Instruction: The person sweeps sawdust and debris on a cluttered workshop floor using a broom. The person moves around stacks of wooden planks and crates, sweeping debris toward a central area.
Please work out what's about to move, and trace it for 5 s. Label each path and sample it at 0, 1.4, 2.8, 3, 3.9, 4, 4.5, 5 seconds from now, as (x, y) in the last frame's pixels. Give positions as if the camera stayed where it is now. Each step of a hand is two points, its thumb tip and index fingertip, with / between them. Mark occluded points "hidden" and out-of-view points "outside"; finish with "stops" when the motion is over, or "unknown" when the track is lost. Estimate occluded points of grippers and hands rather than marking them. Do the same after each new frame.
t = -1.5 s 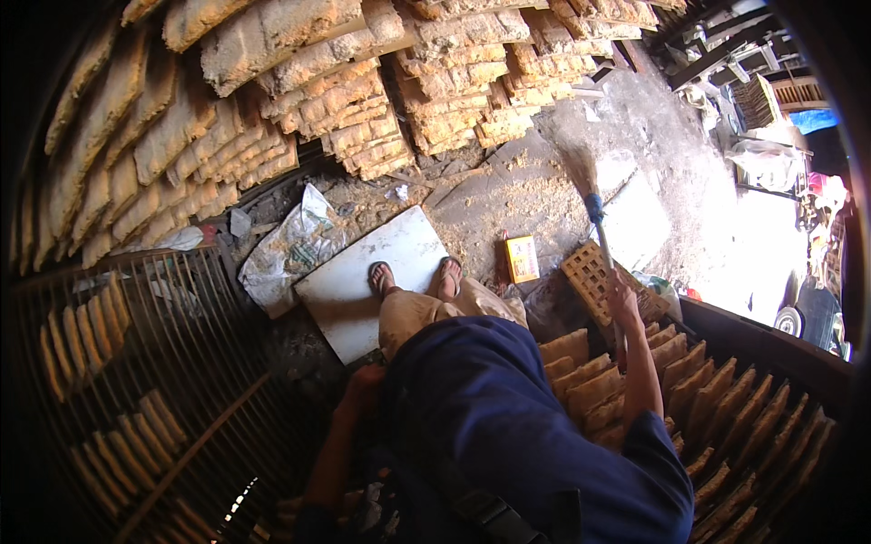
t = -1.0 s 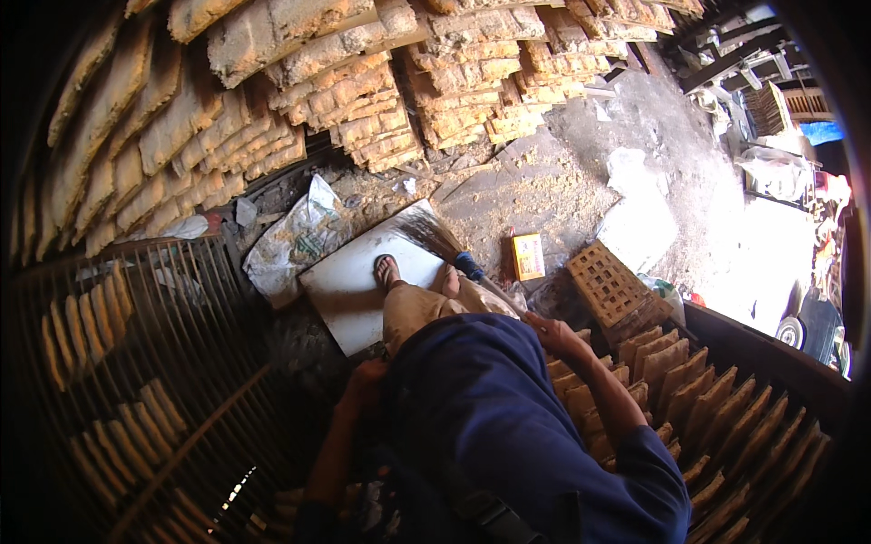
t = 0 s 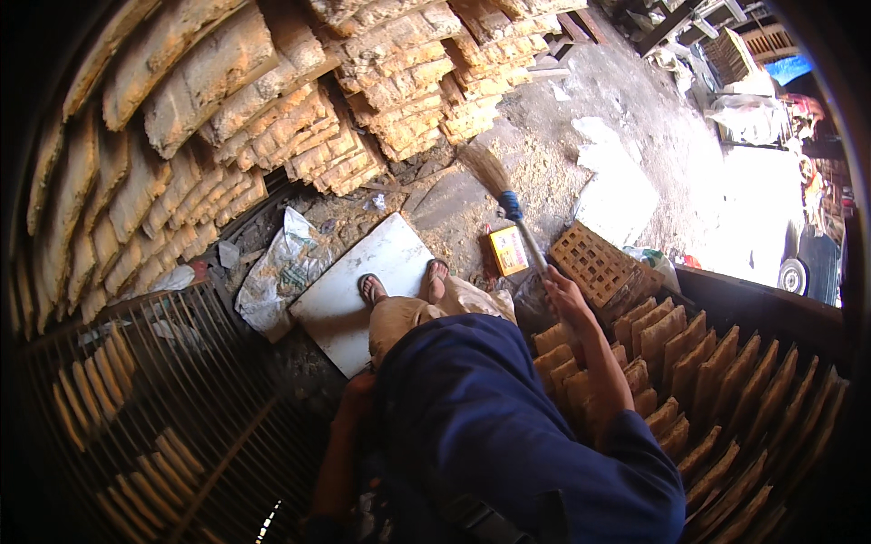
straw broom with blue collar: (512, 208) (565, 207) (527, 245) (537, 257) (554, 235) (551, 242) (519, 310) (567, 241)
left hand: (381, 391)/(382, 384) (373, 405)/(375, 395) (354, 395)/(358, 386) (333, 385)/(337, 379) (350, 405)/(355, 399) (359, 405)/(365, 398) (375, 405)/(379, 397) (375, 398)/(381, 389)
right hand: (548, 281)/(549, 267) (583, 270)/(585, 258) (538, 321)/(545, 308) (540, 342)/(552, 324) (569, 320)/(578, 295) (574, 328)/(581, 302) (577, 373)/(577, 349) (586, 329)/(595, 303)

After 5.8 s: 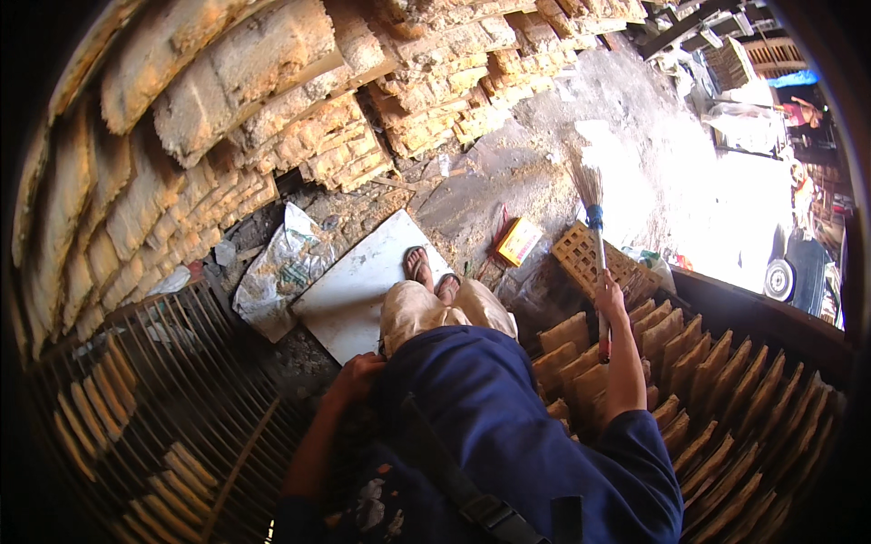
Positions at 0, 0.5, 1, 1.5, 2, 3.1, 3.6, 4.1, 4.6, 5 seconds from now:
straw broom with blue collar: (595, 219) (493, 241) (613, 198) (591, 212) (598, 208) (643, 186) (618, 205) (592, 218) (644, 190) (542, 252)
left hand: (380, 375)/(387, 370) (406, 368)/(414, 362) (484, 367)/(487, 357) (532, 362)/(533, 350) (543, 364)/(544, 352) (539, 360)/(539, 350) (544, 352)/(548, 340) (529, 370)/(532, 361) (533, 361)/(537, 351) (531, 370)/(535, 363)
right hand: (600, 288)/(606, 267) (552, 315)/(549, 288) (639, 263)/(639, 244) (654, 272)/(644, 252) (647, 254)/(639, 237) (656, 242)/(658, 225) (668, 267)/(660, 246) (640, 262)/(634, 245) (676, 260)/(671, 243) (614, 287)/(602, 270)

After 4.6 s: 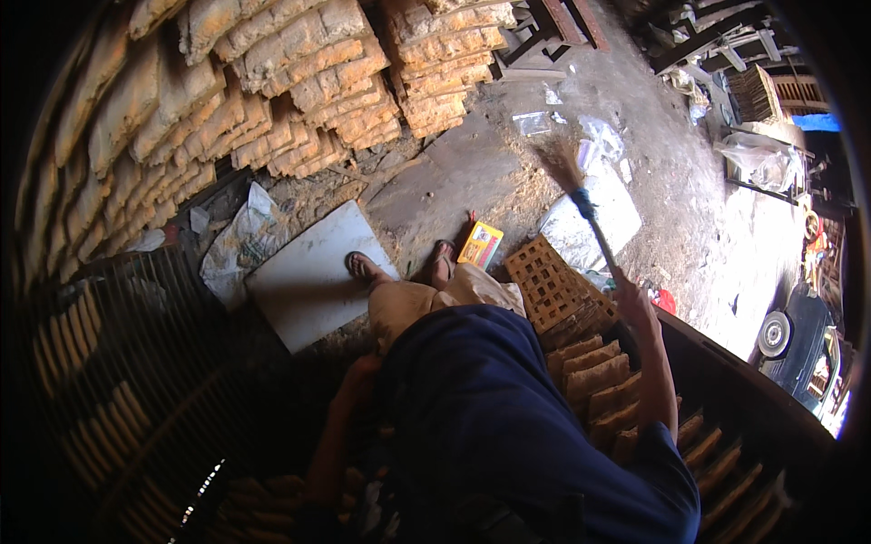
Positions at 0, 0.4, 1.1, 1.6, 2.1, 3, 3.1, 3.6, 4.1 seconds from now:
straw broom with blue collar: (582, 204) (435, 262) (590, 218) (478, 243) (472, 225) (379, 273) (391, 271) (406, 273) (433, 285)
left hand: (386, 377)/(393, 368) (385, 386)/(392, 380) (365, 383)/(370, 374) (387, 385)/(390, 378) (389, 401)/(391, 393) (338, 413)/(337, 409) (324, 407)/(324, 403) (289, 403)/(289, 400) (280, 396)/(281, 393)
right hand: (612, 296)/(611, 274) (518, 315)/(509, 293) (609, 307)/(610, 284) (559, 312)/(552, 288) (549, 293)/(541, 266) (455, 318)/(439, 297) (463, 323)/(449, 300) (459, 369)/(457, 341) (470, 363)/(473, 341)

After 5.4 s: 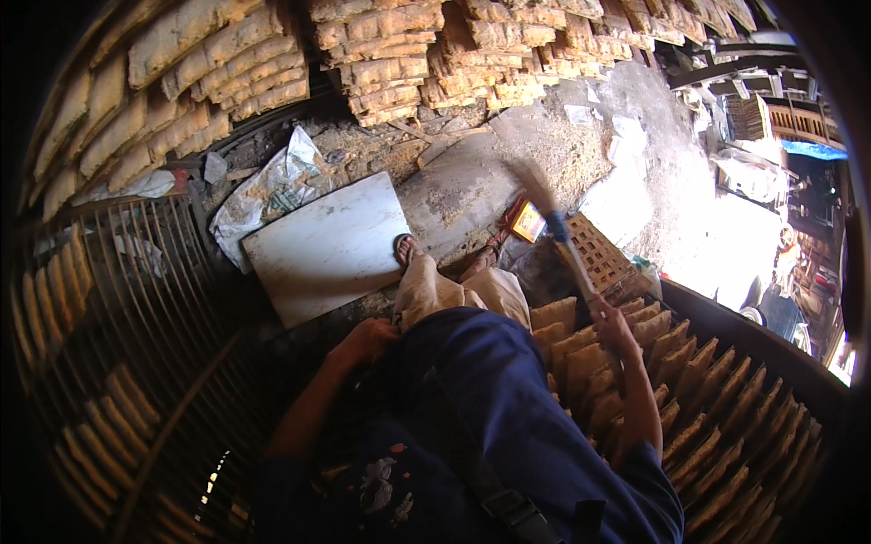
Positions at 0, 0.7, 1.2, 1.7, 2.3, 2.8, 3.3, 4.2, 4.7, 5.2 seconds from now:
straw broom with blue collar: (558, 228) (579, 223) (566, 229) (582, 226) (622, 194) (535, 234) (626, 198) (572, 200) (646, 206) (525, 235)
left hand: (392, 347)/(394, 346) (440, 357)/(443, 353) (483, 348)/(487, 343) (489, 360)/(492, 356) (493, 350)/(496, 347) (485, 355)/(486, 352) (488, 350)/(492, 346) (498, 353)/(499, 349) (504, 333)/(504, 330) (497, 349)/(498, 345)
right hand: (593, 314)/(596, 293) (607, 289)/(609, 275) (613, 294)/(606, 275) (627, 272)/(621, 262) (642, 266)/(640, 249) (583, 280)/(574, 266) (636, 250)/(634, 240) (604, 245)/(596, 241) (645, 254)/(642, 250) (583, 278)/(570, 267)

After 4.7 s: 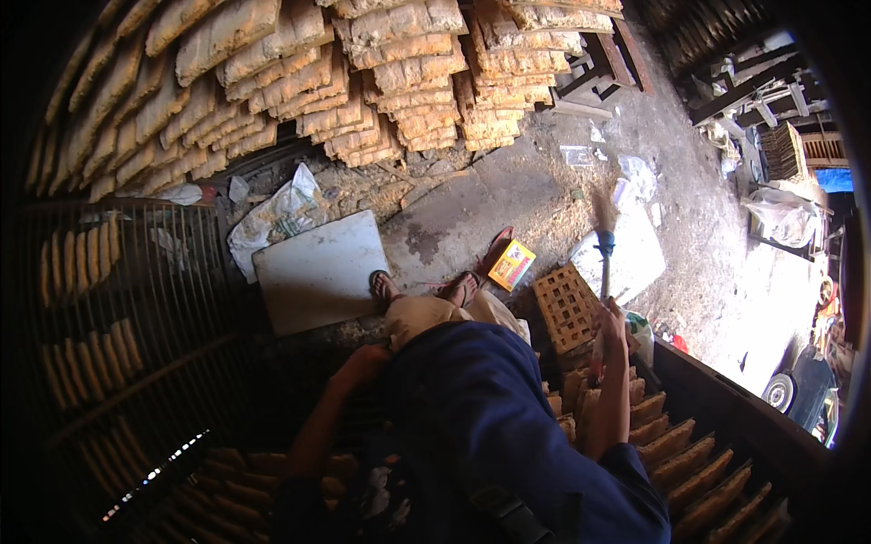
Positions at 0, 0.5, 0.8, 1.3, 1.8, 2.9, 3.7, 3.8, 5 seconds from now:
straw broom with blue collar: (604, 245) (437, 275) (520, 269) (495, 249) (401, 254) (378, 243) (346, 239) (349, 237) (324, 221)
left hand: (388, 368)/(391, 365) (381, 382)/(385, 379) (375, 394)/(378, 390) (345, 372)/(349, 370) (284, 367)/(290, 363) (270, 343)/(272, 340) (280, 292)/(283, 293) (278, 295)/(280, 296) (301, 277)/(303, 276)
right hand: (599, 303)/(598, 299) (498, 326)/(494, 314) (564, 323)/(559, 318) (534, 328)/(538, 309) (436, 308)/(435, 302) (396, 302)/(405, 292) (368, 299)/(379, 287) (370, 296)/(380, 285) (358, 272)/(363, 262)

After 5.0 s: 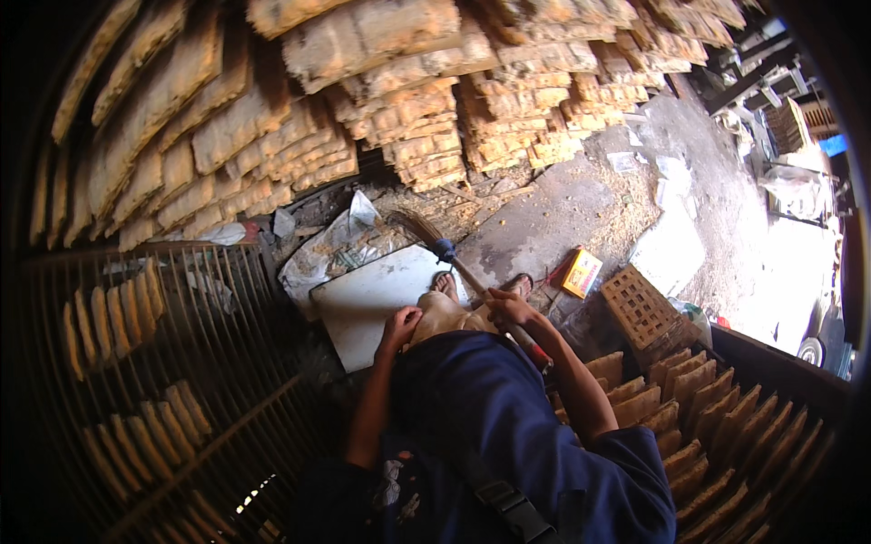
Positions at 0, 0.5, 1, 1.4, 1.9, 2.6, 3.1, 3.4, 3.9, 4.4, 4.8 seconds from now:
straw broom with blue collar: (445, 252) (519, 264) (491, 274) (413, 241) (564, 264) (500, 275) (678, 241) (651, 240) (603, 254) (695, 239) (547, 255)
left hand: (420, 311)/(418, 310) (366, 330)/(365, 333) (388, 307)/(388, 307) (353, 322)/(353, 325) (381, 318)/(380, 319) (390, 309)/(389, 313) (457, 330)/(452, 330) (482, 325)/(476, 323) (488, 325)/(482, 325) (488, 314)/(481, 313) (465, 324)/(459, 323)
right hand: (492, 302)/(489, 290) (544, 325)/(542, 315) (516, 366)/(526, 345) (454, 300)/(453, 300) (558, 330)/(564, 319) (537, 334)/(538, 322) (683, 297)/(681, 288) (674, 309)/(670, 295) (635, 299)/(627, 293) (698, 299)/(697, 289) (603, 320)/(596, 302)

